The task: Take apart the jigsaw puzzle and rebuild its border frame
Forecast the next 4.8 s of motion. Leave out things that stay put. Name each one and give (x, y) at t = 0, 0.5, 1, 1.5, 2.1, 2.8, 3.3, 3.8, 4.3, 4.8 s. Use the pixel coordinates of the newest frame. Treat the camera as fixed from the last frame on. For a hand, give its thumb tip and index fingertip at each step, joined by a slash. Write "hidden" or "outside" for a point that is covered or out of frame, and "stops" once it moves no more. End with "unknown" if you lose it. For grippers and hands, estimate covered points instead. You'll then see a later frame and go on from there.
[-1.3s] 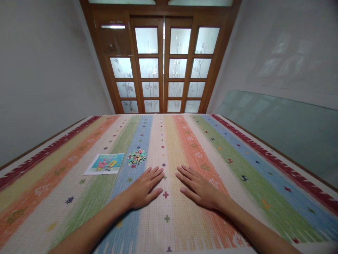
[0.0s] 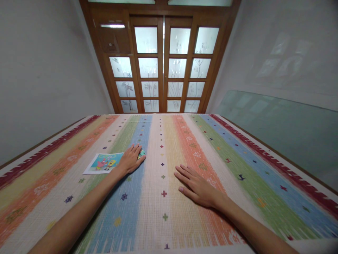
pile of jigsaw pieces: (139, 153) (144, 154) (155, 164) (156, 164) (171, 183) (169, 185) (169, 186) (170, 183) (170, 185) (172, 186)
left hand: (144, 156)/(141, 148) (149, 157)/(146, 150) (160, 167)/(156, 155) (163, 169)/(157, 155) (173, 195)/(176, 175) (172, 194)/(174, 164) (174, 204)/(173, 173) (176, 191)/(175, 166) (161, 192)/(166, 180) (155, 186)/(158, 185)
right hand: (180, 190)/(173, 174) (180, 190)/(173, 174) (180, 188)/(174, 174) (181, 187)/(173, 174) (181, 187)/(174, 173) (181, 188)/(174, 176) (175, 194)/(169, 171) (178, 184)/(171, 171) (179, 180)/(172, 175) (185, 175)/(182, 177)

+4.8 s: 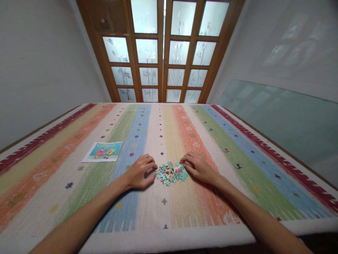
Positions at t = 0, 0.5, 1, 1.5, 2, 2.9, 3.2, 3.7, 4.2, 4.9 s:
turquoise jigsaw edge piece: hidden hidden hidden hidden (157, 169) (142, 148) (142, 148) (142, 148) (141, 147) (141, 145)
turquoise jigsaw edge piece: hidden hidden hidden hidden hidden hidden (163, 167) (157, 159) (155, 160) (153, 161)
left hand: (155, 174)/(157, 172) (157, 175)/(159, 175) (161, 178)/(158, 177) (159, 169)/(156, 174) (157, 171)/(154, 172) (157, 165)/(161, 163) (160, 171)/(165, 171) (156, 161)/(159, 160) (147, 159)/(146, 153) (153, 162)/(154, 153)
right hand: (184, 163)/(181, 165) (184, 165)/(180, 167) (170, 186)/(162, 166) (174, 182)/(166, 175) (176, 178)/(168, 173) (175, 178)/(167, 172) (176, 176)/(169, 173) stops

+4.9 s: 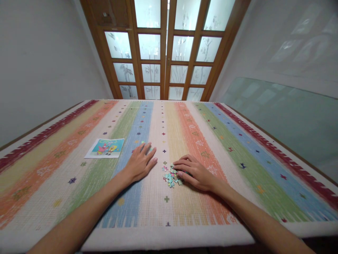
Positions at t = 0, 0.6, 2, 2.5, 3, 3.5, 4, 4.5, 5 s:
turquoise jigsaw edge piece: (155, 158) (150, 145) (144, 143) stops
pale green jigsaw edge piece: hidden hidden hidden hidden (162, 164) (154, 148) (149, 142) stops
left hand: (155, 160)/(156, 151) (150, 154)/(149, 145) (149, 151)/(147, 145) (163, 168)/(169, 161) (161, 166)/(164, 162) (159, 161)/(158, 151) (159, 160)/(156, 148) (166, 175)/(175, 169) (163, 171)/(167, 169)
right hand: (179, 174)/(172, 171) (179, 174)/(171, 172) (178, 174)/(171, 171) (180, 169)/(174, 165) (180, 170)/(173, 169) (180, 171)/(173, 170) (180, 171)/(173, 170) (180, 170)/(173, 170) (178, 175)/(170, 167)

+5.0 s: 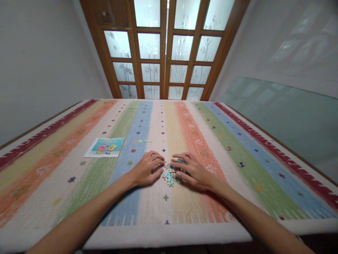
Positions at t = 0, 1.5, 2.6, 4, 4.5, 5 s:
left hand: (163, 170)/(166, 168) (168, 171)/(170, 170) (170, 177)/(172, 169) (165, 178)/(167, 176) (160, 166)/(161, 169) (131, 143)/(130, 144)
right hand: (177, 174)/(169, 167) (176, 174)/(174, 174) (176, 175)/(171, 168) (176, 183)/(168, 178) (176, 185)/(170, 177) (176, 184)/(171, 176)

